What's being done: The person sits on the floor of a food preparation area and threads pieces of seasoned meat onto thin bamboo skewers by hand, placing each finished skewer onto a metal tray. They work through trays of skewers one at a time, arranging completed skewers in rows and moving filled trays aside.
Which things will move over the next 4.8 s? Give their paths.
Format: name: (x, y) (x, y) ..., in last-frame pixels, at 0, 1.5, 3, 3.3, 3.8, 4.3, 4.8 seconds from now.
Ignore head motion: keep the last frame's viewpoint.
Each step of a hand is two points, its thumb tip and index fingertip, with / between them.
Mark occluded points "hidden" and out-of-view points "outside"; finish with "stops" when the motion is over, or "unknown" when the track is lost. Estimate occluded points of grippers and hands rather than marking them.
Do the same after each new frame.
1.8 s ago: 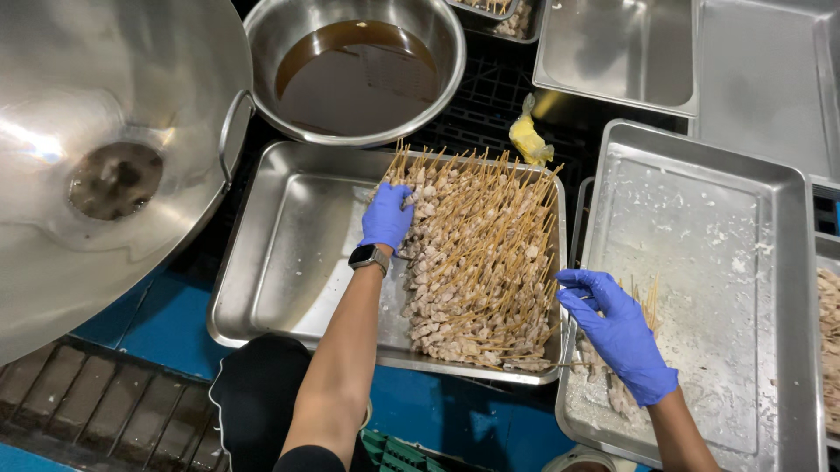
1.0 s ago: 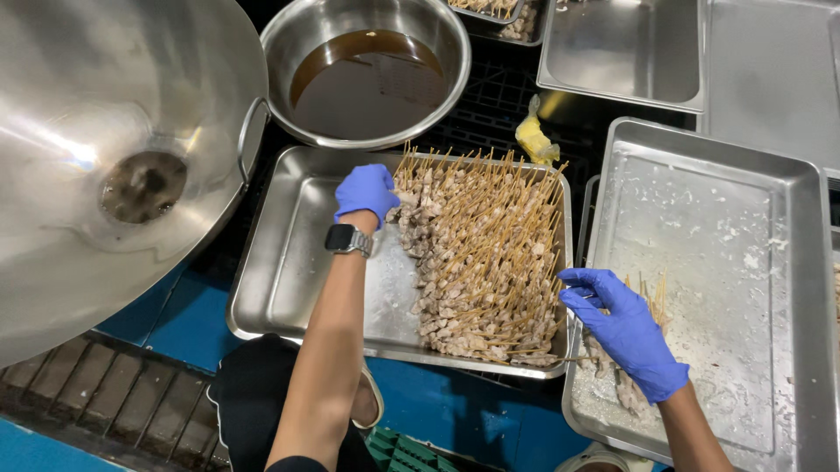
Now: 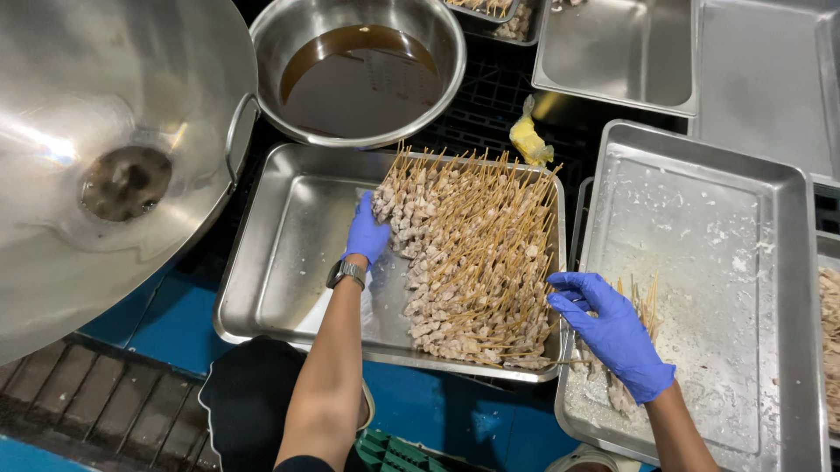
left hand: (386, 218)/(368, 185) (383, 200)/(372, 177) (397, 225)/(392, 226) (401, 220)/(351, 189) (380, 196)/(373, 178) (393, 203)/(389, 185) (395, 199)/(395, 179)
right hand: (555, 302)/(553, 282) (552, 304)/(552, 285) (543, 305)/(542, 288) stops

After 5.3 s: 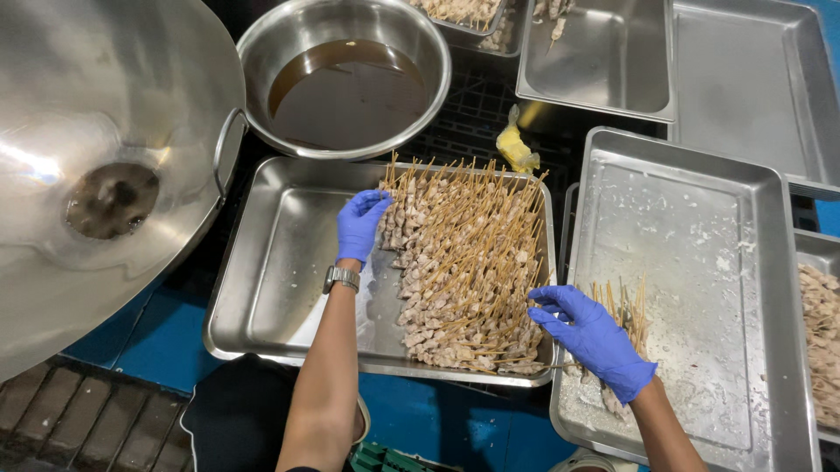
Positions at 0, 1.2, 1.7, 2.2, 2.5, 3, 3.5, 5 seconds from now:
left hand: (388, 200)/(385, 192) (383, 224)/(378, 210) (383, 231)/(379, 220) (390, 241)/(385, 227) (388, 230)/(379, 219) (386, 231)/(380, 209) (385, 227)/(376, 219) (371, 215)/(371, 193)
right hand: (533, 314)/(530, 297) (532, 315)/(531, 298) (532, 314)/(529, 298) (533, 315)/(530, 298) (531, 315)/(531, 300) (533, 315)/(532, 299) (531, 314)/(531, 299) (549, 313)/(551, 295)

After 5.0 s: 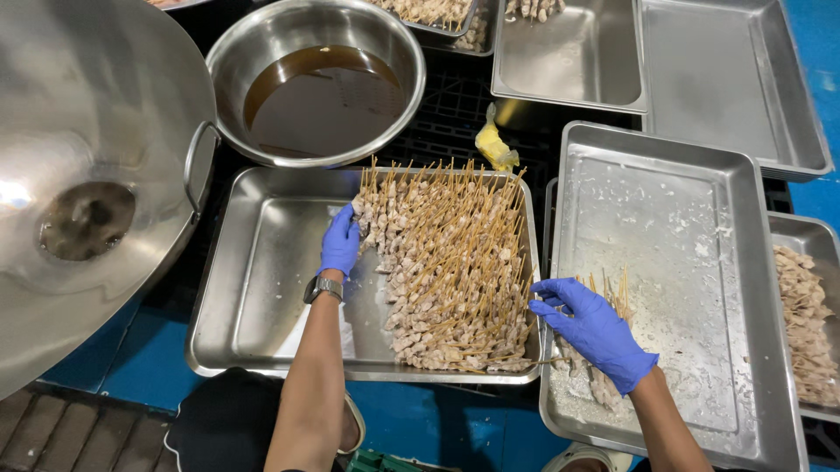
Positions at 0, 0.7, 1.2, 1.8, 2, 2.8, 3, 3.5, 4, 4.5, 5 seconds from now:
small bunch of meat skewers: hidden hidden hidden hidden hidden hidden hidden hidden (614, 349) (618, 349) (657, 350)
left hand: (353, 220)/(352, 198) (374, 250)/(365, 237) (371, 232)/(360, 221) (368, 229)/(358, 223) (371, 228)/(358, 219) (359, 208)/(347, 201) (386, 180)/(368, 153) (495, 340)/(497, 299) (497, 326)/(503, 296) (503, 335)/(488, 317) (507, 329)/(515, 291)
right hand: (533, 309)/(534, 290) (526, 307)/(527, 291) (529, 310)/(529, 292) (522, 308)/(523, 293) (521, 308)/(521, 292) (642, 273)/(637, 266) (625, 306)/(639, 312) (593, 325)/(612, 330) (624, 317)/(628, 322) (622, 305)/(623, 314) (664, 324)/(664, 318)

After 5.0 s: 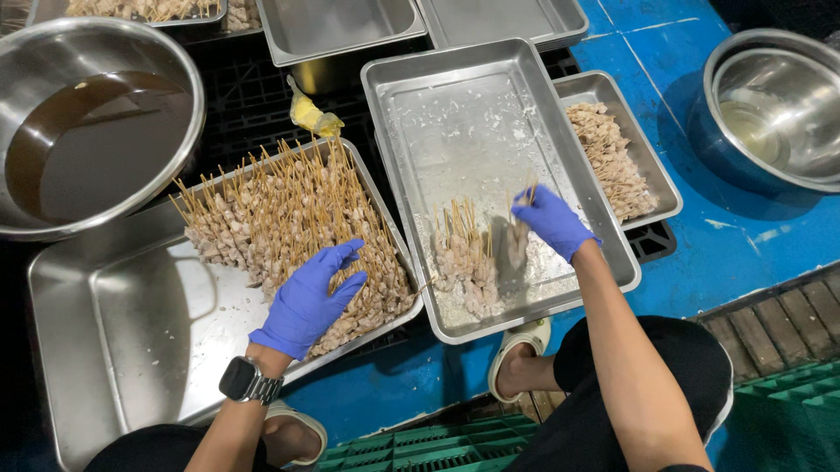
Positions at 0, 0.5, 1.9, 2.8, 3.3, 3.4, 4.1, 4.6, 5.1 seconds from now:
small bunch of meat skewers: (518, 233) (473, 208) (383, 224) (385, 221) (392, 221) (391, 223) (364, 250) (365, 252) (371, 250)
left hand: (364, 281)/(358, 244) (395, 280)/(393, 255) (374, 259)/(369, 238) (374, 258)/(373, 242) (361, 251)/(361, 235) (353, 250)/(355, 233) (356, 244)/(361, 240) (352, 241)/(358, 240) (331, 239)/(352, 235)
right hand: (513, 210)/(514, 205) (469, 191)/(472, 172) (381, 241)/(381, 229) (378, 236)/(378, 231) (388, 218)/(392, 219) (388, 217)/(394, 218) (367, 255)/(365, 258) (367, 251)/(367, 258) (382, 219)/(381, 239)

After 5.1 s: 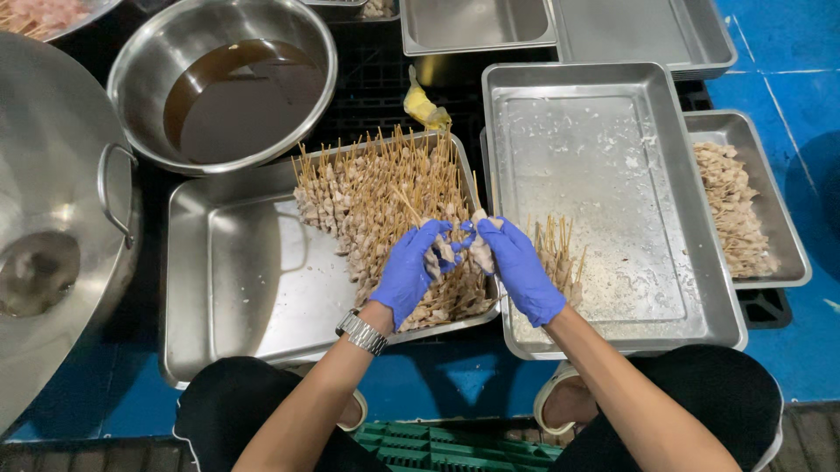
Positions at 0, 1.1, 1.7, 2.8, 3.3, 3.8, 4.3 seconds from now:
small bunch of meat skewers: (462, 245) (412, 222) (314, 203) (312, 205) (309, 208) (310, 210) (310, 201)
left hand: (428, 226)/(446, 226) (400, 214)/(414, 213) (333, 210)/(301, 200) (304, 215)/(280, 215) (309, 224)/(295, 212) (307, 222)/(298, 217) (315, 208)/(309, 197)
right hand: (482, 218)/(475, 236) (447, 267)/(442, 237) (454, 256)/(446, 226) (462, 261)/(454, 235) (460, 264)/(449, 238) (458, 267)/(447, 242) (454, 269)/(444, 242)

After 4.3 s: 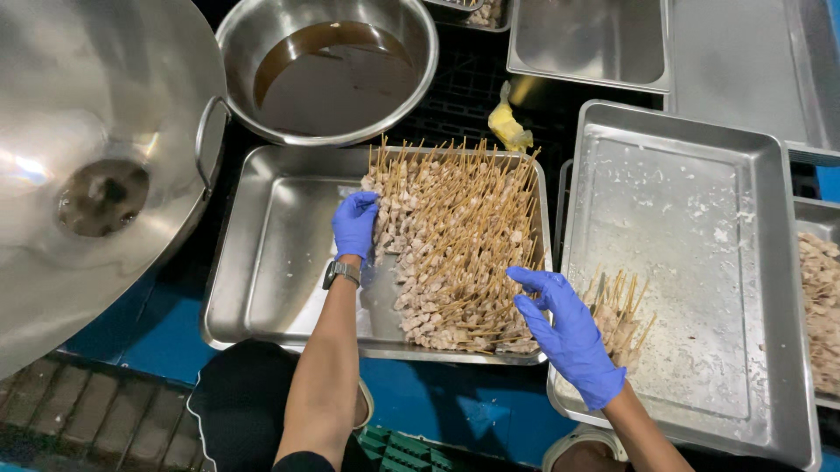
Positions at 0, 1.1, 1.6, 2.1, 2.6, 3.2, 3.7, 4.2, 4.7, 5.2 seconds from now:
small bunch of meat skewers: hidden hidden hidden hidden hidden hidden (614, 343) (625, 346) (657, 335) (650, 301)
left hand: (378, 199)/(375, 187) (379, 231)/(351, 206) (378, 226)/(362, 205) (382, 225)/(366, 192) (387, 223)/(355, 189) (387, 214)/(354, 193) (402, 182)/(375, 143) (636, 377)/(632, 355) (638, 351)/(635, 335) (634, 317)/(624, 299)
right hand: (518, 303)/(514, 273) (513, 305)/(508, 277) (511, 306)/(509, 281) (498, 307)/(495, 281) (508, 305)/(505, 280) (648, 288)/(656, 283) (620, 327)/(625, 334) (629, 331)/(637, 335) (682, 320)/(673, 325) (664, 313)/(651, 313)

